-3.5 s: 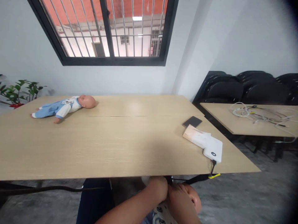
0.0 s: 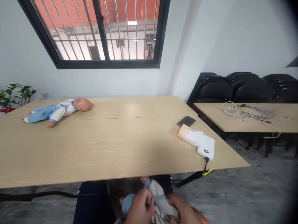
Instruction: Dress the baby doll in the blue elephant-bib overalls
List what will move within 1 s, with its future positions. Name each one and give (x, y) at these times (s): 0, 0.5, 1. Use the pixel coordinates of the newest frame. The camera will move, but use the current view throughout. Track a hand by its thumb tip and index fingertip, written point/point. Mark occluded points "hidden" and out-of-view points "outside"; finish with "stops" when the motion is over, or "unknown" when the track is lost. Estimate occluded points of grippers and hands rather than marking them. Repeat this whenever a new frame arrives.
baby doll in white clothes: (162, 208) (160, 211) (155, 215)
blue elephant-bib overalls: (137, 210) (140, 215) (143, 221)
left hand: (149, 199)/(148, 202) (144, 195)/(143, 200) (144, 199)/(143, 202)

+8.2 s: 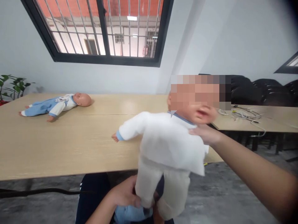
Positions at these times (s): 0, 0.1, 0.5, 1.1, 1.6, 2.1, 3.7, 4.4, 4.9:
baby doll in white clothes: (170, 152) (160, 138) (142, 124) (136, 122) stops
blue elephant-bib overalls: (133, 213) (131, 208) (131, 188) (127, 169) (130, 164) (130, 163) (130, 124) (128, 129) (141, 136)
left hand: (138, 207)/(154, 185) (140, 192)/(150, 182) (133, 157)/(138, 159) (129, 143)/(134, 148) (128, 137)/(128, 140) (133, 127)/(133, 130) (118, 131)/(114, 126) (114, 137)/(113, 138) (140, 171)/(143, 161)
right hand: (182, 116)/(180, 116) (169, 113)/(166, 113) (145, 109)/(142, 111) (137, 110)/(137, 113) (142, 109)/(143, 110) (136, 151)/(136, 150) (135, 141)/(139, 130) (138, 143)/(136, 140) (149, 111)/(148, 113)

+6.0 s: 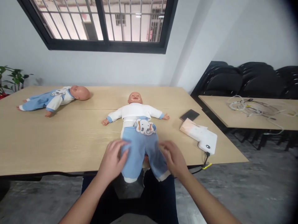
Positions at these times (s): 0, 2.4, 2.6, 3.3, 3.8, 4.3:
baby doll in white clothes: (136, 116) (136, 116) (136, 116) (134, 105) stops
blue elephant-bib overalls: (141, 144) (140, 149) (140, 150) (139, 153) (138, 153) (133, 155)
right hand: (162, 148)/(157, 143) (135, 119)/(136, 123) (130, 121)/(133, 124) (127, 119)/(130, 120) (127, 117)/(129, 119) (127, 122)/(130, 124)

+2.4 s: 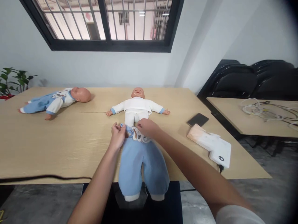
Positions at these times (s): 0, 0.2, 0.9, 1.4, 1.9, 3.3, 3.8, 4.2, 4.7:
blue elephant-bib overalls: (142, 159) (143, 159) (141, 164) (140, 164) (135, 164) (129, 166) (131, 166) (135, 163) (137, 162)
right hand: (138, 125)/(139, 128) (132, 126)/(136, 129) (129, 124)/(132, 125) (128, 122)/(131, 124) (129, 127)/(132, 130) (133, 147)/(134, 146) (140, 146)/(139, 150) (143, 139)/(142, 139) (135, 136)/(134, 137)

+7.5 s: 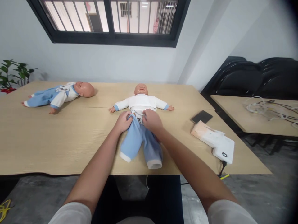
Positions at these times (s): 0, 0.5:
left hand: (131, 117)/(132, 116) (150, 129)/(150, 121)
right hand: (144, 115)/(144, 114) (152, 120)/(152, 122)

